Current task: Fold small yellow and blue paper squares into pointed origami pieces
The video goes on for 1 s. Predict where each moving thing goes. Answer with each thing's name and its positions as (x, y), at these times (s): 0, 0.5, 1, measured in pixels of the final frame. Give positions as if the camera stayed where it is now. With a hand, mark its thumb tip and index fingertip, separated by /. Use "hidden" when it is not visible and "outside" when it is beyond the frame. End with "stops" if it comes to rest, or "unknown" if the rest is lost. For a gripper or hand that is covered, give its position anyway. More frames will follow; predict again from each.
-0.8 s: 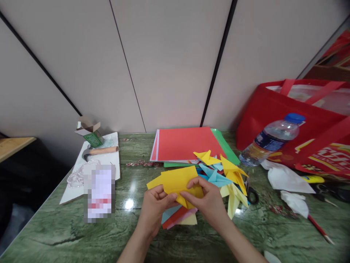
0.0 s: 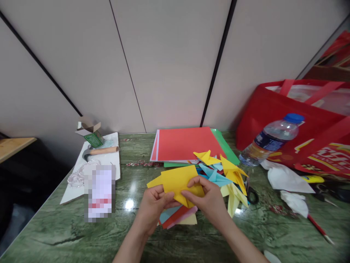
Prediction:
left hand: (177, 194)/(179, 186) (180, 200)/(183, 197) unknown

